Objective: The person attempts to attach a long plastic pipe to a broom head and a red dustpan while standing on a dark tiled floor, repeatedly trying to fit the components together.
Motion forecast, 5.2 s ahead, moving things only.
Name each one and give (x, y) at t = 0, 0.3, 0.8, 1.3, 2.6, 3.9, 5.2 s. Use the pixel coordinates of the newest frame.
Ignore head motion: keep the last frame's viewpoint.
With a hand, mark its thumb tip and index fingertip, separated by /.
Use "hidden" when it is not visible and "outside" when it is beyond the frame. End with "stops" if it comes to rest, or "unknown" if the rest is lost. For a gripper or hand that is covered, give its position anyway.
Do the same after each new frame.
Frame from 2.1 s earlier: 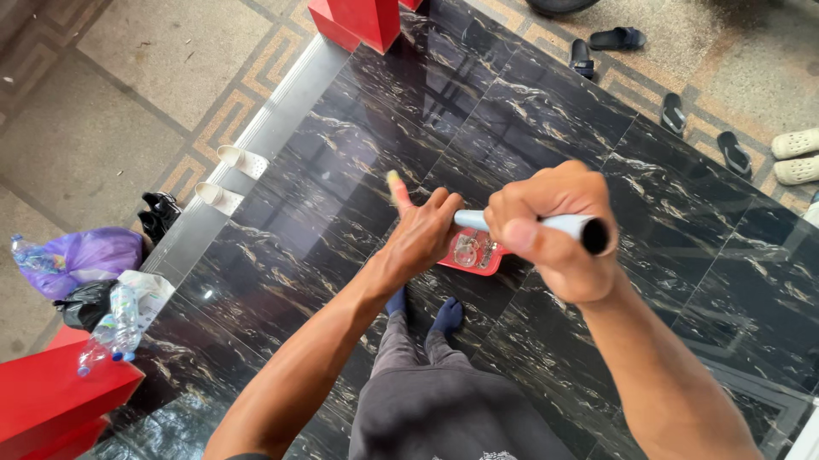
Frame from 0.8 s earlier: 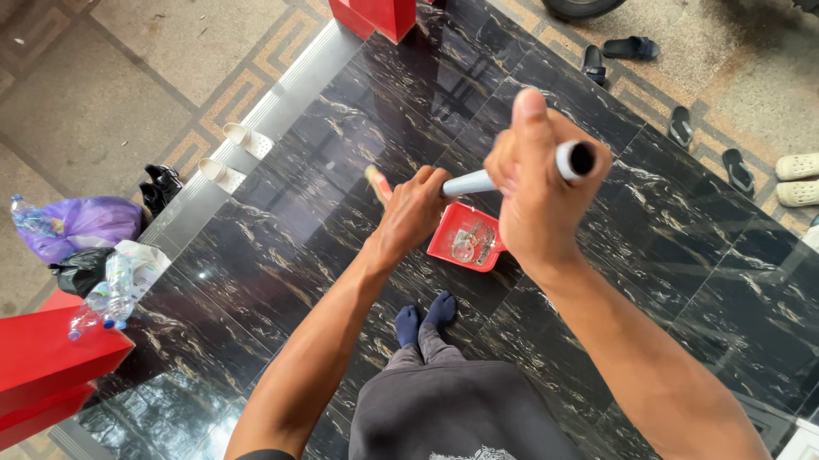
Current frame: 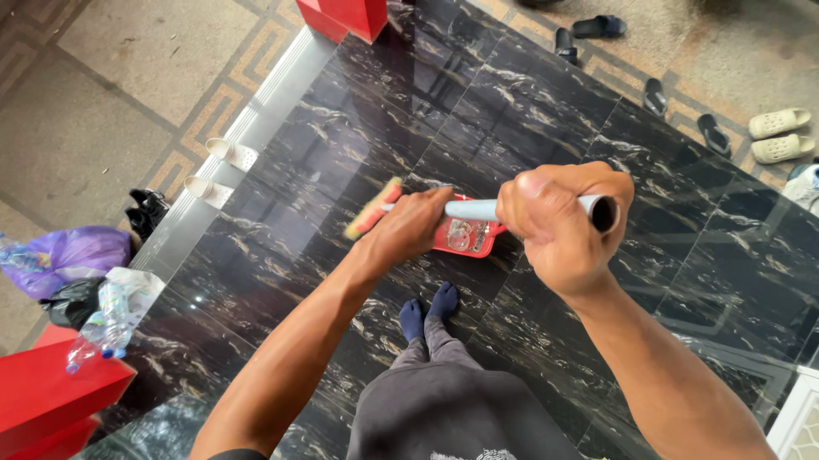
broom with pale blue handle and yellow bristles: (458, 208) (455, 220) (449, 237) (483, 255) (466, 244) (552, 237) (531, 213)
red dustpan: (466, 233) (466, 233) (466, 233) (466, 233) (466, 233) (466, 233) (484, 210)
left hand: (439, 219)/(446, 205) (446, 225)/(453, 212) (443, 240)/(438, 231) (473, 255)/(475, 238) (454, 247)/(449, 237) (533, 239)/(531, 229) (524, 219)/(515, 212)
right hand: (533, 182)/(554, 242) (511, 188)/(522, 241) (518, 222)/(527, 257) (531, 207)/(532, 266) (535, 182)/(526, 240) (682, 172)/(659, 245) (524, 233)/(517, 225)

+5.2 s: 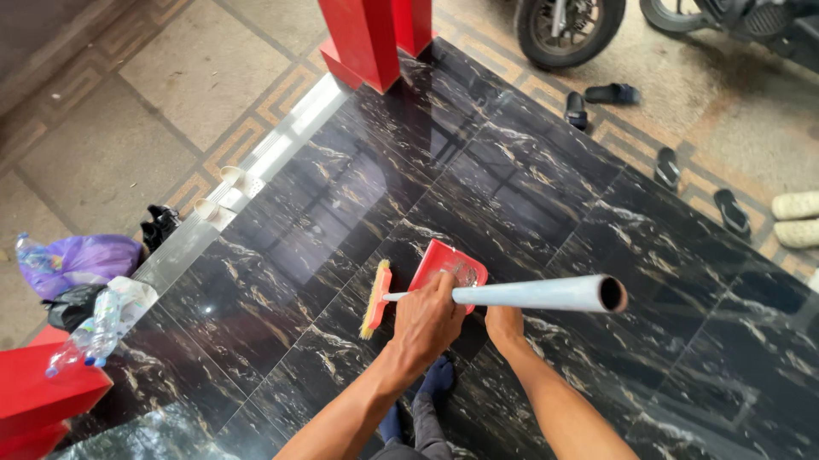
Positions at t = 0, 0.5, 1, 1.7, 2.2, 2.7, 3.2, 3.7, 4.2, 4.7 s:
broom with pale blue handle and yellow bristles: (466, 295) (451, 332) (430, 430) outside outside outside (230, 415) outside (242, 393) outside
red dustpan: (453, 272) (468, 326) (447, 391) (424, 453) outside (407, 456) stops
left hand: (458, 301)/(448, 292) (442, 340)/(433, 331) (423, 435)/(416, 425) outside outside (308, 455)/(303, 448) (260, 380)/(259, 372) outside (275, 363)/(277, 347) (292, 430)/(294, 416)
right hand: (491, 301)/(485, 292) (496, 359)/(498, 357) (476, 438)/(480, 432) outside outside outside outside outside outside outside

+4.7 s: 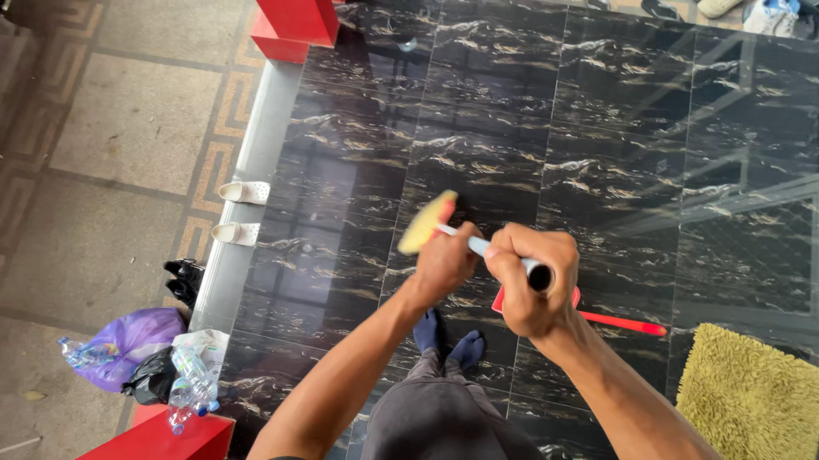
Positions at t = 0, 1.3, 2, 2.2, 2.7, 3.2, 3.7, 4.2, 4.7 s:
broom with pale blue handle and yellow bristles: (479, 245) (558, 213) (583, 237) (564, 243) (582, 254) (624, 221) (622, 217) (626, 167) (570, 159)
left hand: (477, 247)/(474, 234) (533, 222)/(540, 210) (549, 256)/(545, 243) (536, 257)/(538, 241) (560, 266)/(562, 244) (582, 226)/(594, 216) (584, 230)/(587, 219) (595, 184)/(596, 171) (543, 180)/(552, 166)
right hand: (505, 248)/(504, 270) (657, 199)/(627, 242) (799, 221)/(755, 281) (765, 204)/(732, 252) (655, 256)/(660, 288) (785, 264)/(756, 286) (729, 201)/(714, 240) (707, 171)/(684, 185) (622, 144)/(606, 167)

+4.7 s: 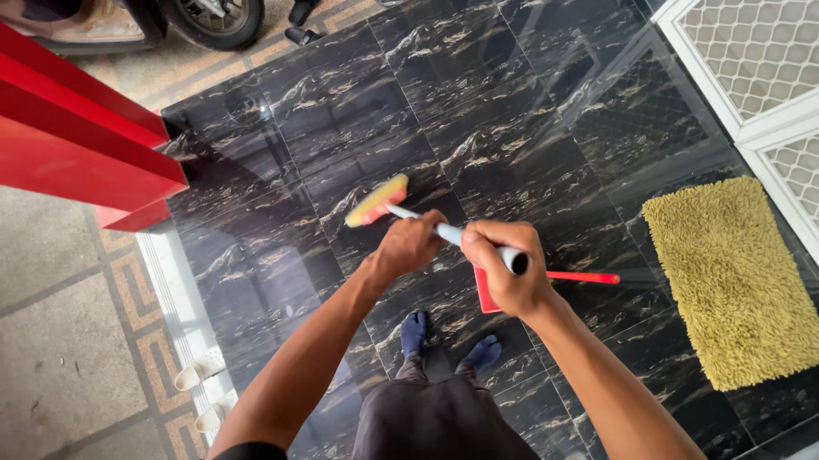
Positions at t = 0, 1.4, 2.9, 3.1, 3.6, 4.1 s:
broom with pale blue handle and yellow bristles: (445, 231) (488, 262) (566, 272) (580, 255) (569, 253) (563, 290)
left hand: (440, 239)/(438, 222) (468, 263)/(474, 252) (551, 279)/(552, 263) (562, 263)/(566, 248) (554, 262)/(558, 247) (543, 296)/(544, 281)
right hand: (472, 236)/(474, 258) (524, 299)/(536, 321) (657, 241)/(634, 292) (699, 236)/(676, 287) (644, 233)/(625, 274) (667, 285)/(660, 335)

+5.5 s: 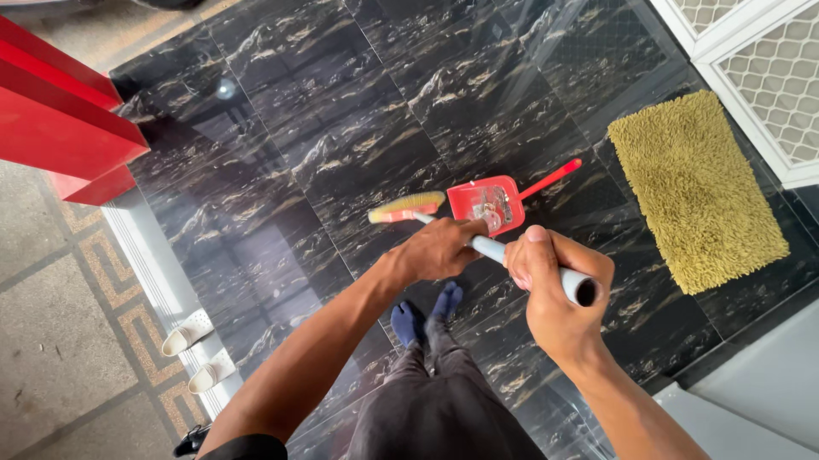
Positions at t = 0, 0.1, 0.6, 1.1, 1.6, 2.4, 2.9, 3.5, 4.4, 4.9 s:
broom with pale blue handle and yellow bristles: (482, 244) (483, 240) (462, 222) (545, 213) (522, 231) (538, 189) (570, 211) (573, 205) (597, 204) (636, 201)
left hand: (478, 255)/(486, 238) (479, 257)/(489, 241) (455, 230)/(458, 211) (539, 220)/(537, 203) (512, 250)/(501, 235) (516, 205)/(510, 191) (547, 227)/(549, 208) (557, 216)/(553, 198) (577, 219)/(573, 200) (612, 219)/(605, 196)
right hand: (536, 229)/(536, 278) (539, 225)/(538, 273) (536, 179)/(552, 213) (620, 176)/(643, 213) (603, 175)/(627, 195) (657, 155)/(668, 171) (636, 174)/(659, 210) (652, 163)/(679, 190) (699, 146)/(726, 174) (770, 158)/(801, 188)

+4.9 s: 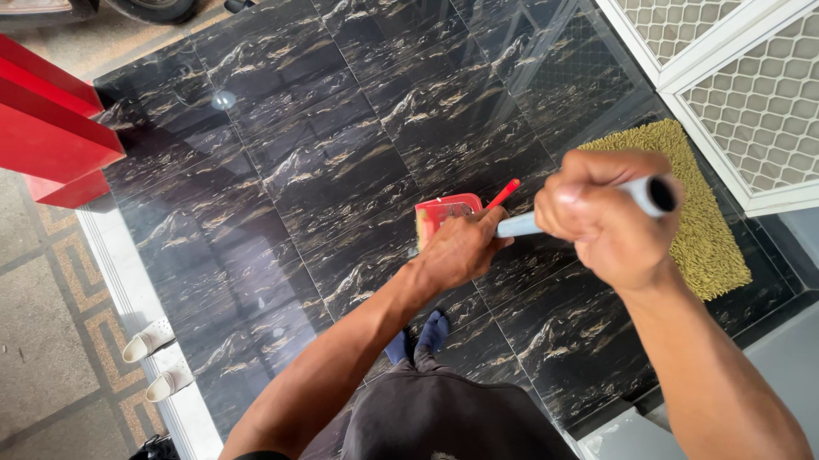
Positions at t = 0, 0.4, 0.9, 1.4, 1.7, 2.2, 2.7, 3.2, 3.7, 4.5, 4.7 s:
broom with pale blue handle and yellow bristles: (507, 227) (494, 221) (517, 196) (530, 200) (510, 193) (513, 202) (512, 215) (517, 216) (419, 212) (500, 152) (497, 156)
left hand: (510, 243)/(504, 220) (496, 239)/(493, 219) (513, 215)/(508, 190) (528, 215)/(526, 179) (506, 209)/(499, 197) (518, 217)/(518, 198) (503, 229)/(507, 206) (515, 232)/(505, 212) (419, 220)/(404, 225) (493, 161)/(485, 164) (490, 161)/(479, 159)
right hand: (572, 194)/(603, 224) (547, 180)/(577, 206) (612, 125)/(632, 162) (592, 159)/(621, 186) (601, 132)/(621, 160) (566, 151)/(596, 181) (601, 170)/(613, 198) (624, 165)/(647, 196) (515, 171)/(521, 192) (500, 158)/(507, 138) (502, 177)/(511, 159)

